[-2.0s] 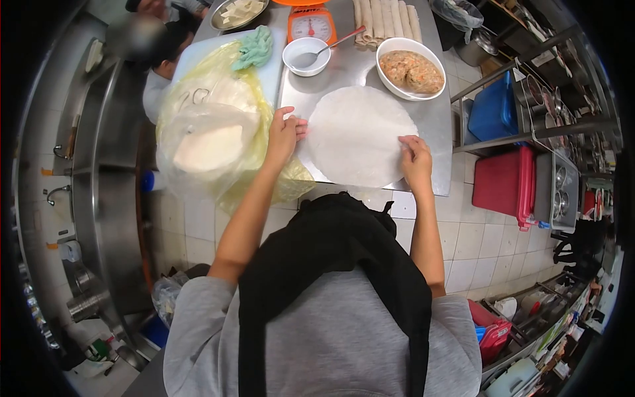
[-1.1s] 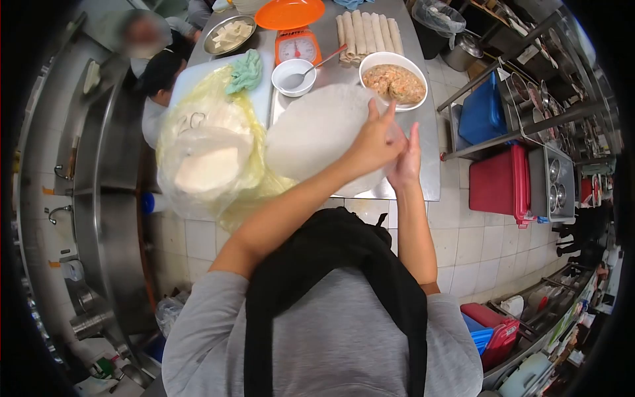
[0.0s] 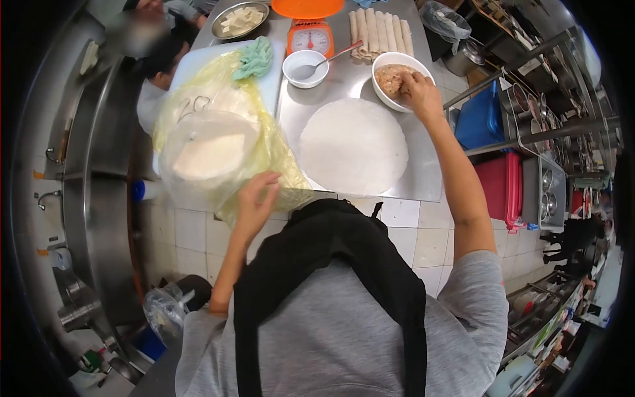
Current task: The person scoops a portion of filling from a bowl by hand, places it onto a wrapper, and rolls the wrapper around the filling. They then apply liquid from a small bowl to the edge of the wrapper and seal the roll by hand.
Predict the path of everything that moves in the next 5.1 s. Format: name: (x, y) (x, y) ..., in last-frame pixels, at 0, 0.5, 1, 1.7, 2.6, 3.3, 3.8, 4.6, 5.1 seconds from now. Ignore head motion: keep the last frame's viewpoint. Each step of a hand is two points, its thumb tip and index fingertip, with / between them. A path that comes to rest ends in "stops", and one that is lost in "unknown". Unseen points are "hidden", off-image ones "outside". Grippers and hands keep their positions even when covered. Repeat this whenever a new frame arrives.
portion of minced filling: hidden hidden (413, 93) (429, 62) (306, 1) (306, 1) outside (444, 154) (430, 159)
left hand: (276, 187)/(277, 176) (271, 193)/(273, 183) (275, 196)/(277, 185) (272, 201)/(273, 188) (246, 197)/(245, 188) (265, 174)/(265, 163) (249, 192)/(250, 182) (376, 176)/(382, 144) (326, 119)/(319, 112)
right hand: (408, 94)/(403, 74) (404, 89)/(405, 81) (415, 104)/(418, 85) (425, 60)/(425, 57) outside (328, 1)/outside outside (453, 151)/(447, 141) (440, 158)/(432, 147)

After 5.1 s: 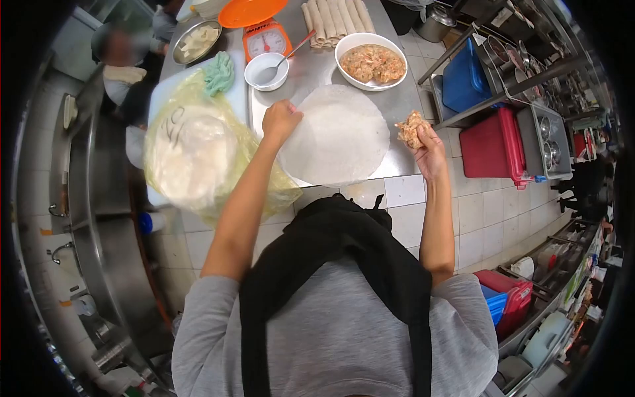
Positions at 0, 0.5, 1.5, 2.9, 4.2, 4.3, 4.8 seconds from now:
portion of minced filling: (411, 130) (402, 123) (323, 145) (311, 145) (308, 147) (309, 146) (318, 148)
left hand: (298, 115)/(290, 110) (359, 164)/(366, 138) (328, 158)/(326, 133) (304, 159)/(307, 143) (306, 157)/(307, 130) (303, 155)/(304, 130) (318, 158)/(318, 130)
right hand: (420, 126)/(411, 118) (412, 122)/(404, 111) (326, 163)/(325, 148) (319, 154)/(318, 146) (316, 154)/(315, 143) (316, 153)/(315, 142) (327, 145)/(329, 144)

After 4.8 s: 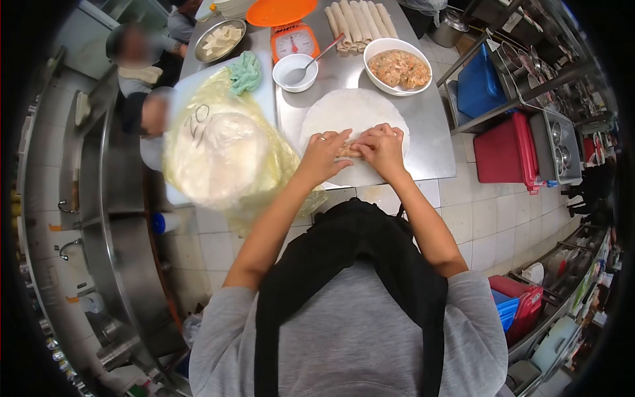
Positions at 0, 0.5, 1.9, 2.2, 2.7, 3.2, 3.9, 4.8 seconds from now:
portion of minced filling: (349, 150) (367, 149) (360, 149) (350, 150) (344, 149) (338, 150) (341, 151) (369, 149)
left hand: (349, 160)/(350, 132) (364, 155)/(368, 132) (337, 162)/(340, 131) (331, 162)/(333, 130) (335, 161)/(339, 143) (328, 161)/(328, 136) (331, 161)/(334, 139) (375, 157)/(380, 130)
right hand: (358, 147)/(360, 146) (371, 157)/(371, 144) (376, 163)/(380, 144) (343, 158)/(344, 146) (352, 154)/(354, 147) (340, 155)/(338, 142) (344, 147)/(345, 144) (383, 155)/(383, 142)

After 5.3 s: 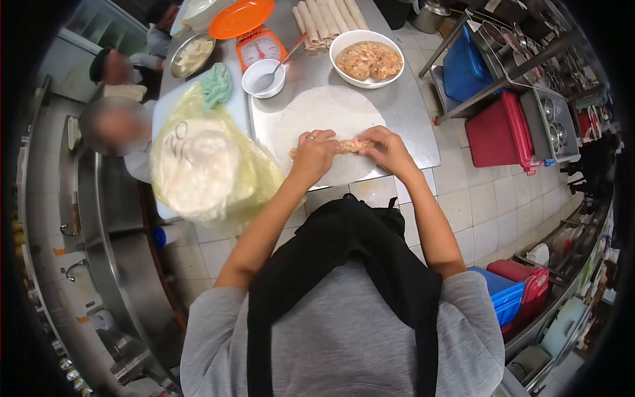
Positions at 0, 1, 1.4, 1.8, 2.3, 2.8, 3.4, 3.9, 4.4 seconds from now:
portion of minced filling: (343, 147) (332, 148) (319, 150) (312, 152) (325, 150) (329, 148) (329, 148) (329, 148) hidden
left hand: (336, 150)/(338, 140) (316, 157)/(308, 118) (311, 161)/(311, 134) (308, 163)/(307, 134) (303, 157)/(304, 140) (317, 126)/(317, 112) (337, 168)/(347, 157) (321, 173)/(328, 160) (313, 147)/(317, 141)
right hand: (363, 152)/(361, 138) (362, 156)/(361, 140) (333, 158)/(334, 143) (319, 158)/(317, 145) (357, 147)/(356, 139) (332, 119)/(333, 108) (381, 138)/(384, 133) (368, 158)/(361, 154) (343, 146)/(338, 141)

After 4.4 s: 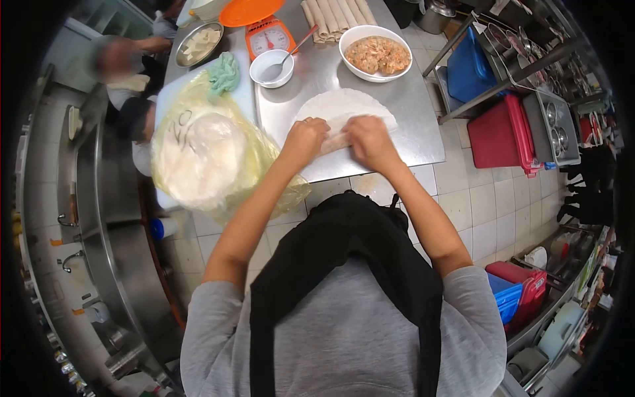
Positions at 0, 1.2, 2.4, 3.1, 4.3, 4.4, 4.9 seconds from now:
left hand: (320, 137)/(324, 131) (313, 154)/(318, 147) (361, 136)/(353, 133) (326, 148)/(328, 144) (326, 173)/(323, 152) (322, 168)/(321, 150) (333, 150)/(334, 136)
right hand: (351, 138)/(346, 132) (323, 167)/(318, 146) (382, 141)/(374, 132) (342, 159)/(335, 151) (373, 144)/(373, 133) (376, 140)/(373, 129) (364, 133)/(358, 126)

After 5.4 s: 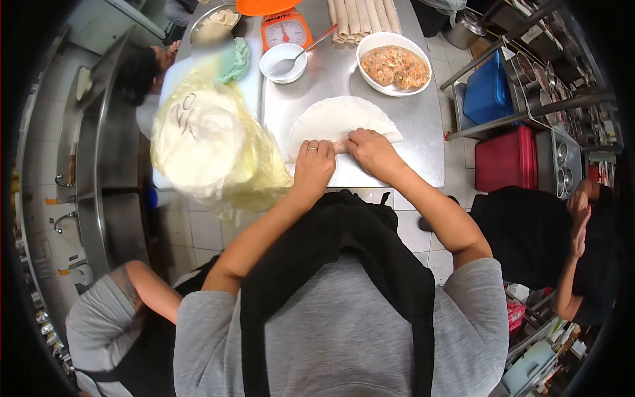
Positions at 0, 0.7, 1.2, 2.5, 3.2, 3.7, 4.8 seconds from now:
round white spring roll wrapper: (345, 127) (337, 123) (323, 127) (324, 128) (322, 128) (336, 123) (339, 123)
left hand: (326, 157)/(329, 145) (322, 146)/(325, 127) (323, 170)/(311, 146) (322, 168)/(310, 141) (321, 168)/(309, 141) (320, 168)/(309, 140) (330, 161)/(327, 134)
right hand: (354, 148)/(346, 142) (336, 125)/(333, 112) (285, 92)/(287, 83) (305, 86)/(308, 76) (269, 80)/(284, 71) (313, 128)/(326, 108) (340, 114)/(368, 105)

